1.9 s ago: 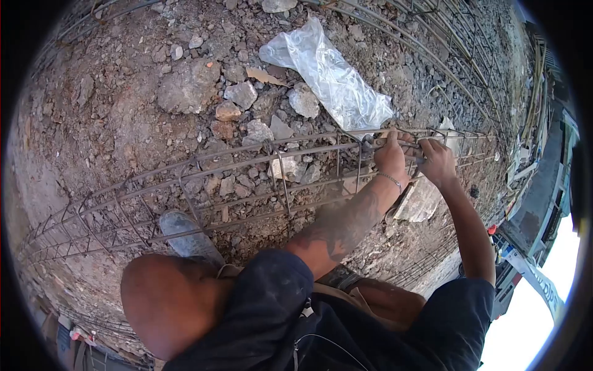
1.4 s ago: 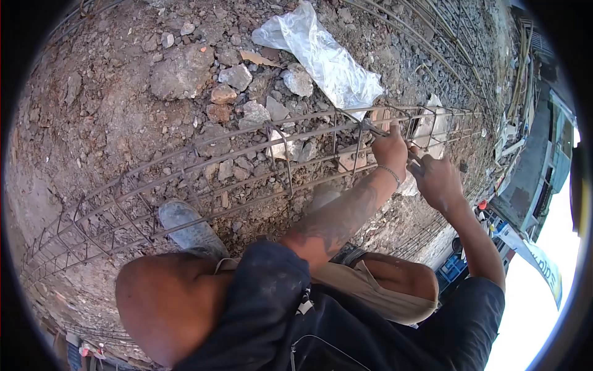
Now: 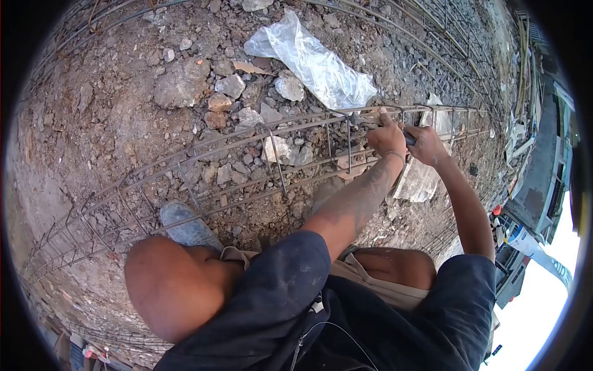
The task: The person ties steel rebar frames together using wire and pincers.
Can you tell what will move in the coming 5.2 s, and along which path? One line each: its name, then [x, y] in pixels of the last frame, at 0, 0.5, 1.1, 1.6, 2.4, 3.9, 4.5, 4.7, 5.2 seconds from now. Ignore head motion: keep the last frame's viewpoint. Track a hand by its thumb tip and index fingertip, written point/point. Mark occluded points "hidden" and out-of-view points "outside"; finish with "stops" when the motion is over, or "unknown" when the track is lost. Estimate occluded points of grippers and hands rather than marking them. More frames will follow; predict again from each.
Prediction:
long steel pincers: [387, 132] [393, 146] [401, 142] [372, 160] [388, 178] [368, 140] [381, 136] [392, 124] [367, 93]
left hand: [382, 109]/[392, 126] [381, 116]/[394, 128] [375, 110]/[383, 120] [381, 144]/[378, 152] [333, 105]/[318, 104] [346, 111]/[339, 115] [344, 116]/[340, 103] [331, 100]/[328, 88] [351, 118]/[350, 115]
right hand: [405, 146]/[405, 134] [403, 164]/[417, 154] [396, 144]/[403, 166] [365, 186]/[379, 194] [390, 179]/[394, 199] [385, 156]/[388, 147] [389, 150]/[391, 143] [395, 139]/[393, 136] [367, 118]/[370, 109]

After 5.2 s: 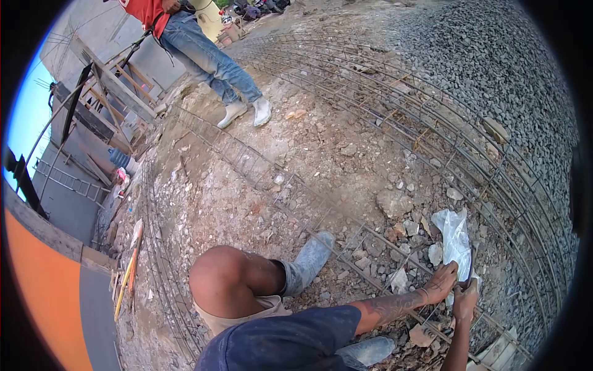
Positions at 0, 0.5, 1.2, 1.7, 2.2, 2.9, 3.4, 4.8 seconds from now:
long steel pincers: [470, 271] [464, 266] [451, 284] [469, 293] [471, 280] [465, 285] [431, 293] [502, 323]
left hand: [452, 281]/[453, 278] [452, 285]/[451, 282] [437, 289]/[443, 281] [446, 288]/[452, 281] [443, 284]/[449, 282] [447, 282]/[446, 281] [429, 276]/[434, 264] [451, 284]/[449, 274]
right hand: [460, 289]/[465, 284] [458, 288]/[463, 280] [443, 303]/[456, 299] [451, 298]/[460, 302] [459, 292]/[466, 292] [452, 300]/[464, 297] [427, 313]/[440, 305] [482, 329]/[486, 330]

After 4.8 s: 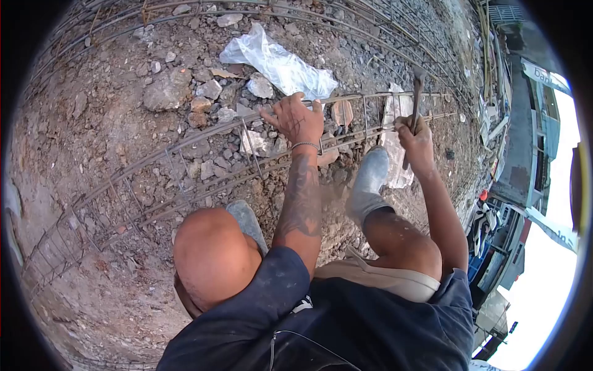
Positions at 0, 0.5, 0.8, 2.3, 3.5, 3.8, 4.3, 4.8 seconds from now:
long steel pincers: [415, 109] [396, 95] [397, 86] [393, 73] hidden hidden [389, 82] [383, 98]
left hand: [317, 104]/[303, 96] [368, 101]/[357, 89] [368, 100]/[359, 88] [382, 69]/[383, 74] [341, 75]/[339, 73] [334, 85]/[335, 81] [345, 76]/[333, 72] [267, 106]/[258, 103]
right hand: [398, 125]/[401, 122] [404, 103]/[402, 98] [412, 87]/[403, 84] [407, 58]/[403, 65] [325, 70]/[323, 73] [319, 78]/[317, 81] [425, 60]/[419, 69] [415, 86]/[411, 88]

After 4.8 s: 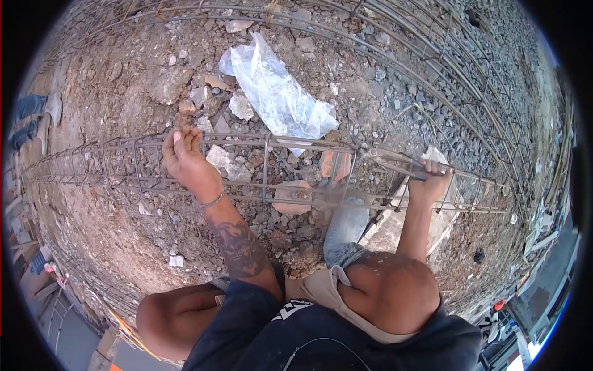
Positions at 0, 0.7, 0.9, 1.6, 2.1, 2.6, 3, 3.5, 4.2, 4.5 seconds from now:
long steel pincers: [397, 162] [396, 138] [370, 206] [404, 162] [399, 151] [404, 139] [419, 202] [403, 198] [376, 176] [378, 174]
left hand: [177, 138]/[178, 131] [361, 125]/[352, 95] [316, 116]/[308, 110] [309, 115]/[303, 115] [340, 125]/[326, 113] [402, 164]/[404, 144] [400, 192]/[397, 180] [396, 192]/[399, 184] [341, 154]/[340, 150] [345, 151]/[345, 145]
right hand: [451, 162]/[440, 163] [453, 101]/[445, 113] [456, 119]/[447, 136] [446, 156]/[430, 171] [460, 123]/[450, 141] [439, 128]/[424, 105] [455, 218]/[426, 177] [400, 202]/[407, 190] [387, 202]/[393, 204] [388, 197]/[392, 193]

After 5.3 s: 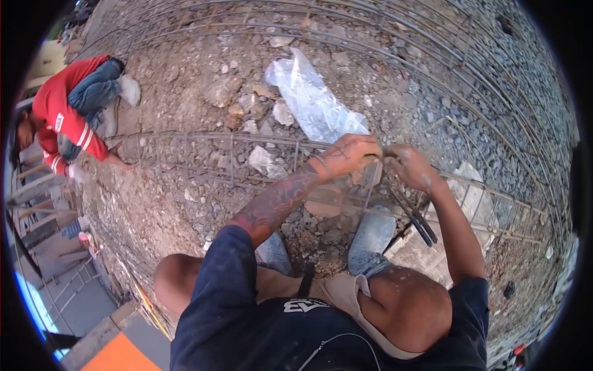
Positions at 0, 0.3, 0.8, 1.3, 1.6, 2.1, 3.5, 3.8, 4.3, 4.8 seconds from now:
long steel pincers: [408, 211] [408, 211] [402, 206] [397, 202] [401, 202] [477, 282] [429, 259] [430, 249] [434, 239] [439, 257]
left hand: [374, 160]/[377, 156] [374, 159]/[377, 154] [360, 142]/[359, 142] [338, 110]/[321, 96] [387, 154]/[378, 139] [425, 158]/[417, 151] [436, 236]/[430, 238] [425, 197]/[417, 177] [433, 205]/[428, 189] [423, 219]/[422, 214]
right hand: [393, 163]/[387, 152] [392, 160]/[389, 155] [359, 176]/[358, 170] [400, 210]/[409, 202] [410, 218]/[420, 217] [473, 291]/[477, 284] [425, 269]/[427, 294] [434, 266]/[440, 267] [439, 252]/[445, 250] [433, 258]/[446, 250]

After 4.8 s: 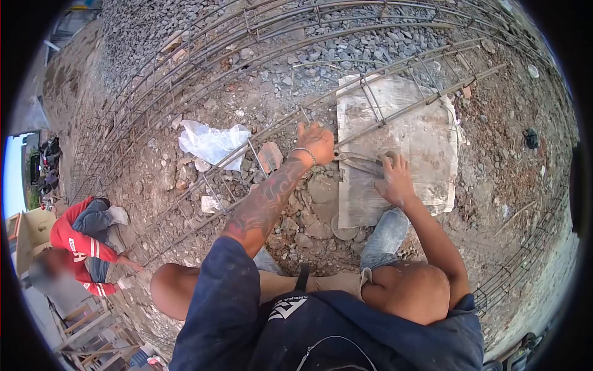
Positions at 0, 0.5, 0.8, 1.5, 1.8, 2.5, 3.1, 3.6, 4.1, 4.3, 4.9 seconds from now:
long steel pincers: [363, 163] [374, 168] [374, 168] [374, 168] [381, 163] [411, 154] [408, 149] [411, 149] [415, 125] [412, 124] [405, 147]
left hand: [324, 150]/[325, 147] [327, 148]/[326, 142] [318, 163]/[322, 153] [318, 158]/[322, 152] [294, 153]/[292, 148] [419, 150]/[415, 160] [415, 147]/[414, 152] [390, 140]/[368, 105] [363, 133]/[347, 97] [365, 131]/[349, 97] [361, 130]/[351, 101]
right hand: [379, 172]/[381, 154] [339, 148]/[339, 144] [339, 161]/[342, 159] [342, 166]/[345, 165] [339, 172]/[345, 157] [426, 172]/[429, 180] [417, 172]/[408, 183] [418, 178]/[421, 184] [433, 126]/[435, 116] [431, 124]/[433, 115] [404, 180]/[410, 200]

